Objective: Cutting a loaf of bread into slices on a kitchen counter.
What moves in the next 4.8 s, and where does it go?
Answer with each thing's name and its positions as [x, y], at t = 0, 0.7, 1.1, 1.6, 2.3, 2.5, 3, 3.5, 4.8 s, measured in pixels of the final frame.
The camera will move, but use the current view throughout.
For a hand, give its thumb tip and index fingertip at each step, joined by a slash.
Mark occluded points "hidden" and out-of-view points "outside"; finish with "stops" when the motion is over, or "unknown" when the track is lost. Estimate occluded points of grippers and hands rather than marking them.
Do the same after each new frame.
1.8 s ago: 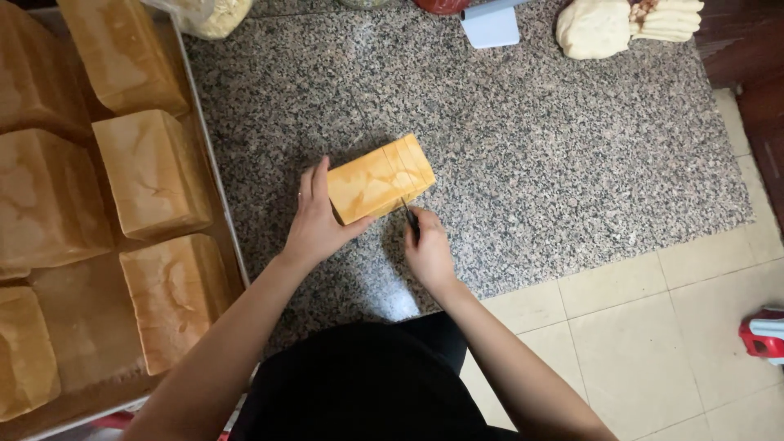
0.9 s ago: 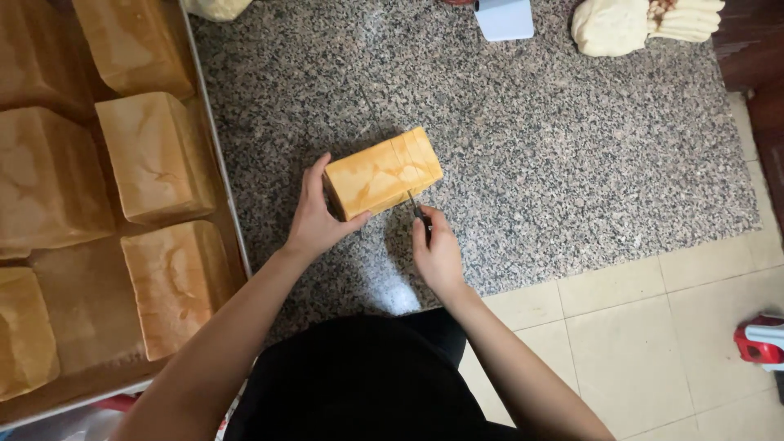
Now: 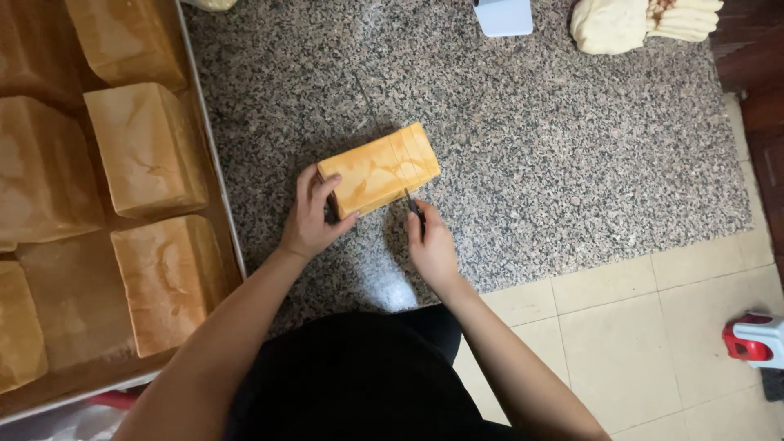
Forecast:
long bread knife with black handle: [396, 164] [395, 161] [415, 212] [390, 154] [400, 171] [396, 158] [417, 220] [405, 179] [418, 217]
right hand: [413, 216]/[414, 205] [413, 222]/[413, 210] [433, 267]/[432, 253] [407, 208]/[408, 199] [419, 237]/[420, 227] [409, 211]/[408, 201] [433, 264]/[424, 275] [419, 221]/[410, 235] [433, 259]/[424, 275]

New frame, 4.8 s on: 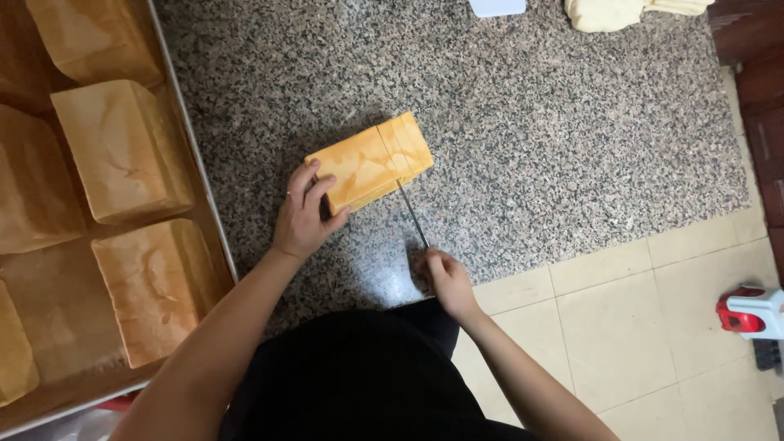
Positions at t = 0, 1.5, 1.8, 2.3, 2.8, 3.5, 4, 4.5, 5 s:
long bread knife with black handle: [410, 209] [393, 164] [415, 219] [385, 145] [416, 218] [392, 158] [413, 205] [388, 149] [412, 199]
right hand: [428, 252]/[419, 268] [410, 213]/[399, 231] [434, 267]/[426, 281] [401, 188]/[393, 211] [435, 268]/[424, 283] [409, 200]/[401, 219] [431, 250]/[424, 268] [405, 193]/[395, 200] [430, 245]/[425, 255]

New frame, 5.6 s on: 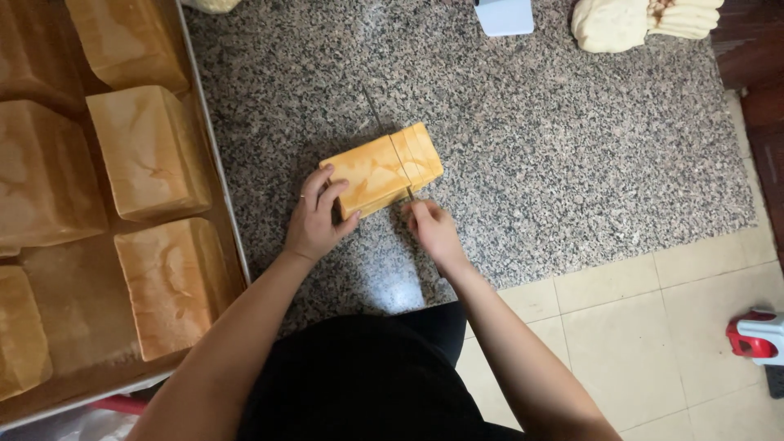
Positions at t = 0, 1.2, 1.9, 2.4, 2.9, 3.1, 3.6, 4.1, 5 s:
long bread knife with black handle: [399, 159] [408, 177] [401, 161] [416, 202] [407, 169] [413, 195] [407, 181] [411, 195] [412, 197]
right hand: [412, 206]/[402, 218] [425, 228]/[413, 235] [423, 213]/[408, 215] [434, 249]/[423, 254] [424, 219]/[411, 225] [432, 242]/[420, 249] [423, 231]/[413, 236] [426, 239]/[415, 249] [428, 244]/[418, 252]

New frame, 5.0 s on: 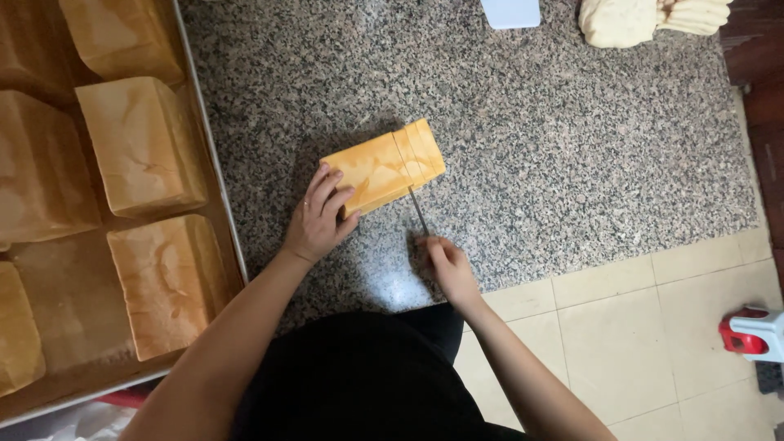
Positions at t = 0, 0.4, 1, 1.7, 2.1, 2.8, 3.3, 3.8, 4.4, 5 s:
long bread knife with black handle: [413, 195] [410, 182] [414, 202] [405, 165] [419, 204] [416, 198] [405, 164] [418, 199] [412, 177] [409, 171]
right hand: [428, 243]/[418, 250] [428, 232]/[418, 241] [432, 248]/[422, 257] [420, 211]/[407, 218] [434, 250]/[424, 265] [431, 243]/[423, 252] [423, 211]/[411, 219] [439, 249]/[429, 262] [431, 227]/[419, 236] [425, 234]/[430, 211]

